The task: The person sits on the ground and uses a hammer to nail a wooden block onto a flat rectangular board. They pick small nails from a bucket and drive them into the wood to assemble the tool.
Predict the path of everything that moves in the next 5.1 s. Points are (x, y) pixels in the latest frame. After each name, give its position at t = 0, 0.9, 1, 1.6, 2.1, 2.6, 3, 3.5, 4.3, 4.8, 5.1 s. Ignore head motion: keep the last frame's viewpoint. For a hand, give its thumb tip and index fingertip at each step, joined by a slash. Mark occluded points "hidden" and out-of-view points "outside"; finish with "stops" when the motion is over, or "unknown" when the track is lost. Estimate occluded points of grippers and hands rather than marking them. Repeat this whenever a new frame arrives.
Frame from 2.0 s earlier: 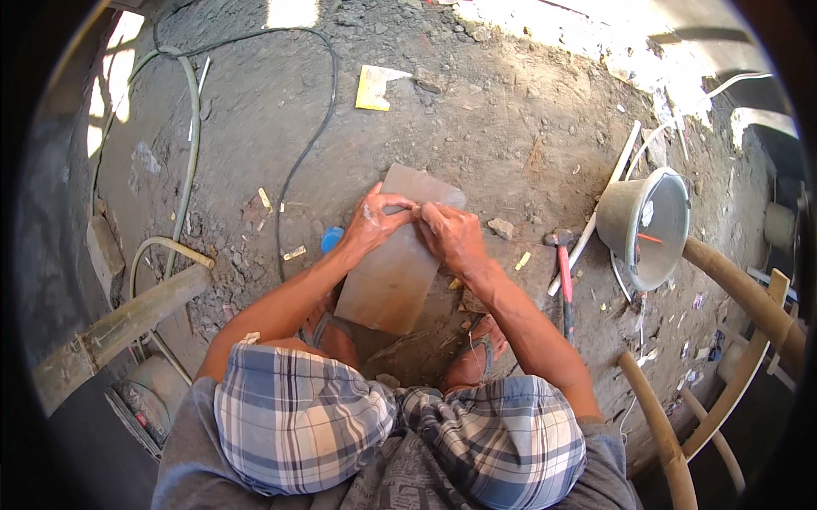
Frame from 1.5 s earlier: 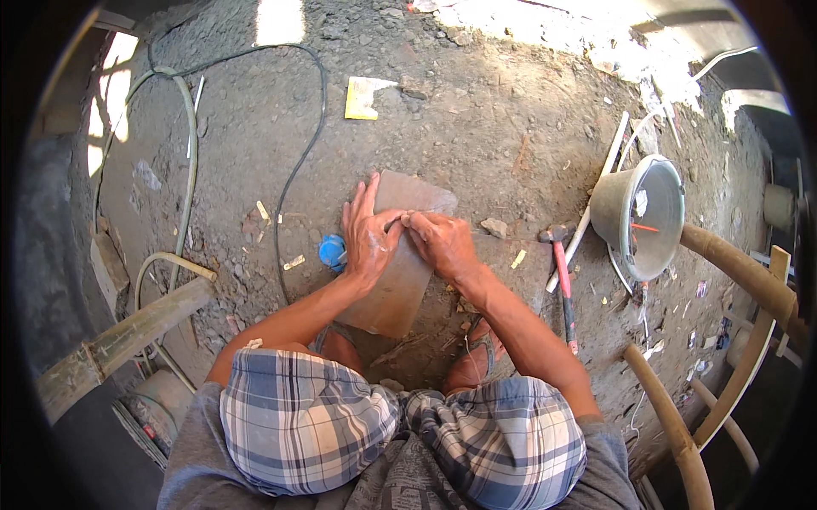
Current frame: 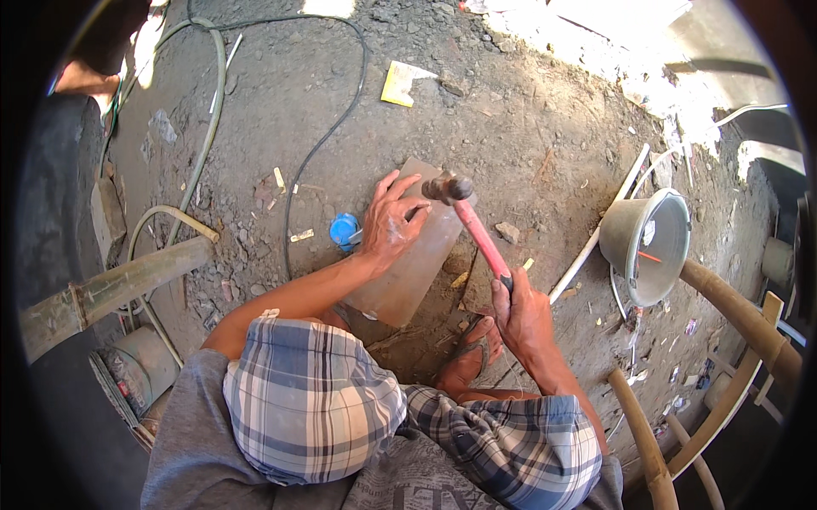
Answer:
hammer with red and black handle: (480, 235) (486, 237) (473, 236) (511, 253) (472, 234) (498, 222) (472, 238) (526, 224) (558, 251) stops
left hand: (422, 214)/(423, 206) (440, 239)/(411, 170) stops
right hand: (494, 284)/(507, 282) (496, 284)/(503, 279) (487, 282)/(494, 278) (495, 291)/(501, 289) (486, 278)/(492, 280) (497, 273)/(506, 277) (485, 279)/(501, 280) (533, 267)/(545, 262) (507, 304)/(510, 305) (467, 310)/(470, 302) (472, 290)/(483, 276)

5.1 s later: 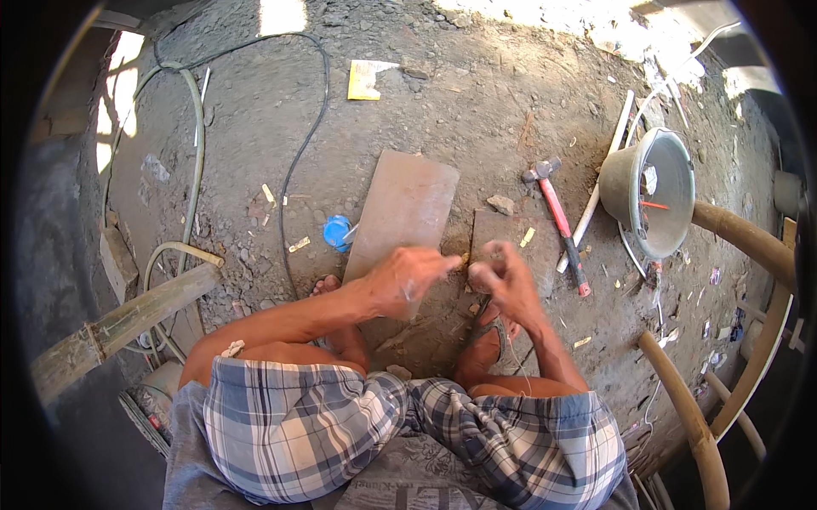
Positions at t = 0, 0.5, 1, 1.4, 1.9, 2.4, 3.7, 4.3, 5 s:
flat rectangular brown board: (401, 229) (401, 229) (402, 233) (403, 232) (398, 233) (406, 230) (355, 205) (396, 227) (393, 222)
hammer with red and black handle: (558, 214) (558, 206) (487, 237) (468, 236) (474, 226) (490, 206) (531, 212) (532, 219) (532, 219)
left hand: (442, 272)/(448, 267) (405, 201)/(404, 197) (408, 207)/(411, 202) (408, 211)/(412, 206) (406, 213)/(409, 207) (409, 252)/(369, 184) (356, 190)/(379, 206) (394, 225)/(384, 178) (396, 240)/(422, 191)
right hand: (475, 269)/(486, 253) (563, 239)/(577, 238) (499, 281)/(502, 279) (489, 275)/(501, 275) (486, 271)/(498, 272) (508, 260)/(519, 255) (535, 239)/(550, 220) (423, 223)/(433, 211) (412, 235)/(420, 233)

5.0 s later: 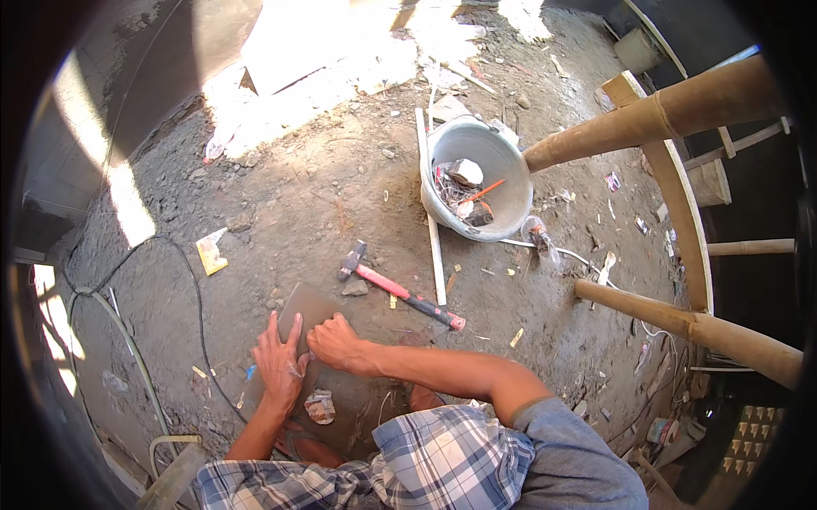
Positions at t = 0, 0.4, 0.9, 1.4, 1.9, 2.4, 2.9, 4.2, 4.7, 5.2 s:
hammer with red and black handle: (391, 286) (391, 286) (391, 286) (391, 286) (391, 286) (391, 286) (382, 283) (346, 341) (333, 333) (348, 338)
left hand: (305, 361)/(297, 317) (309, 358)/(301, 316) (300, 352)/(282, 336) (285, 341)/(282, 333) (299, 348)/(284, 333) (284, 344)/(286, 341) (290, 341)/(290, 337) (324, 362)/(262, 328) stops
right hand: (316, 350)/(321, 345) (319, 349)/(330, 343) (357, 336)/(364, 330) (426, 319)/(431, 317) (365, 338)/(367, 336) (358, 331)/(362, 315) (412, 309)/(426, 304) (374, 357)/(380, 349) (372, 354)/(377, 345) (368, 360)/(376, 351)

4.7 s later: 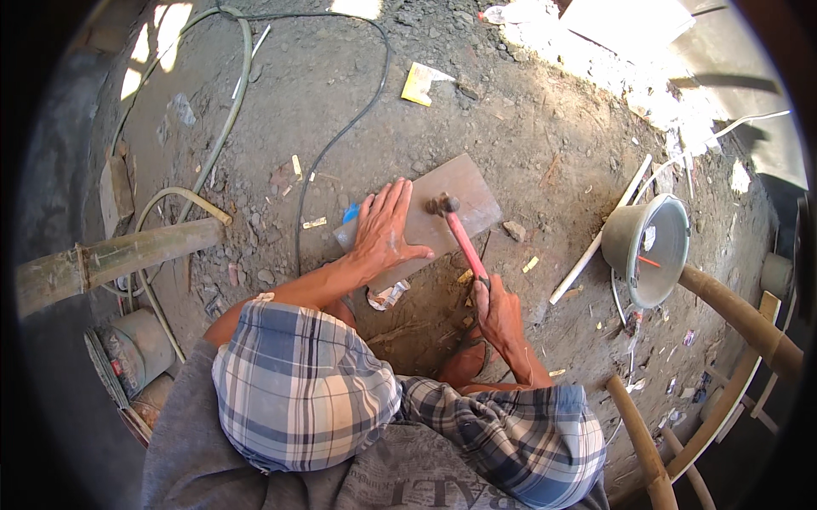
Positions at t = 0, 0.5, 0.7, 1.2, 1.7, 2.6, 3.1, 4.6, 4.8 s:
hammer with red and black handle: (465, 244) (480, 261) (461, 241) (465, 245) (547, 274) stops
left hand: (430, 258)/(405, 182) (430, 258)/(405, 182) (426, 258)/(401, 182) (423, 257)/(397, 182) (383, 243)/(372, 178) (313, 222)/(302, 181) (317, 215)/(309, 175) (311, 209)/(304, 172) (311, 209)/(302, 173)
right hand: (477, 289)/(485, 285) (476, 292)/(485, 290) (475, 287)/(486, 288) (486, 287)/(498, 288) (580, 308)/(598, 297) (621, 249)/(626, 248) (616, 234)/(611, 235) (621, 250)/(616, 246) (614, 252)/(610, 249)

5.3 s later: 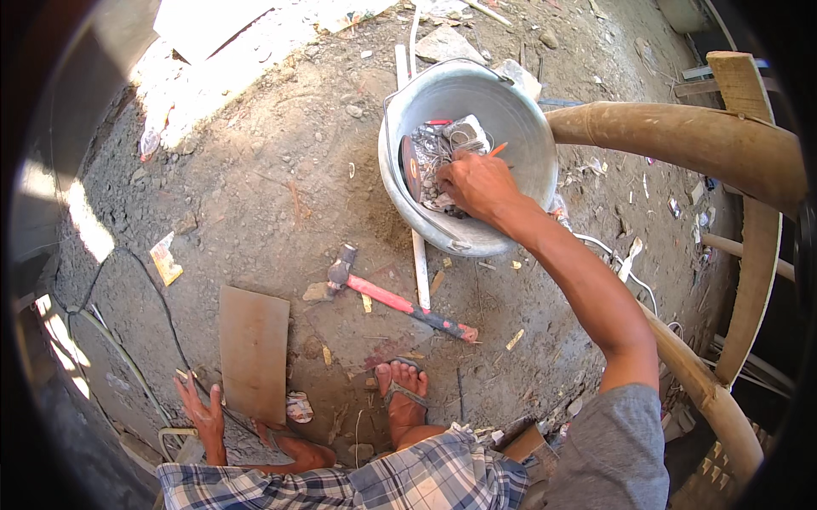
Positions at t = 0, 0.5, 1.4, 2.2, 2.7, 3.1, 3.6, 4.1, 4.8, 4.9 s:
flat rectangular brown board: (253, 353) (253, 353) (253, 353) (253, 353) (253, 353) (253, 353) (253, 353) (244, 351) (181, 316) (190, 309)
hammer with red and black handle: (388, 298) (388, 298) (388, 298) (388, 298) (388, 298) (388, 298) (394, 275) (330, 311) (300, 313) (302, 316)
small nail: hidden hidden hidden hidden (283, 387) (290, 409) hidden hidden hidden hidden
right hand: (449, 185)/(446, 178) (443, 173)/(452, 169) (449, 144)/(458, 143) (446, 169)/(461, 170) (297, 384)/(294, 378) (289, 410)/(293, 397) (411, 290)/(421, 275) (340, 336)/(356, 330) (316, 335)/(328, 329) (316, 336)/(326, 331)

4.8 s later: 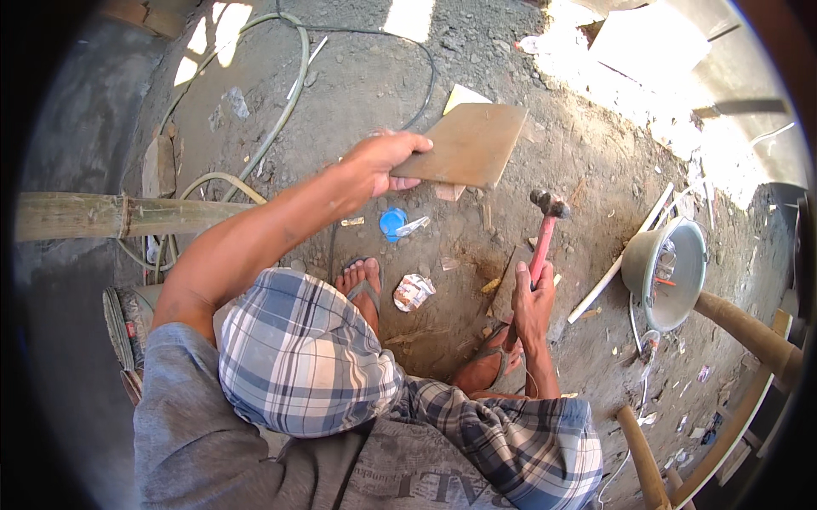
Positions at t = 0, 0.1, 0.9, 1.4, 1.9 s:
flat rectangular brown board: (465, 145) (469, 151) (458, 176) stops
hammer with red and black handle: (543, 245) (543, 247) (496, 250) (489, 248) (488, 249)
left hand: (429, 145)/(428, 153) (429, 159)/(426, 167) (435, 206)/(435, 203) (441, 213)/(443, 207) (442, 214)/(448, 208)
right hand: (522, 266)/(525, 272) (522, 267)/(525, 271) (491, 276)/(494, 278) (486, 274)/(492, 274) (483, 272)/(494, 272)

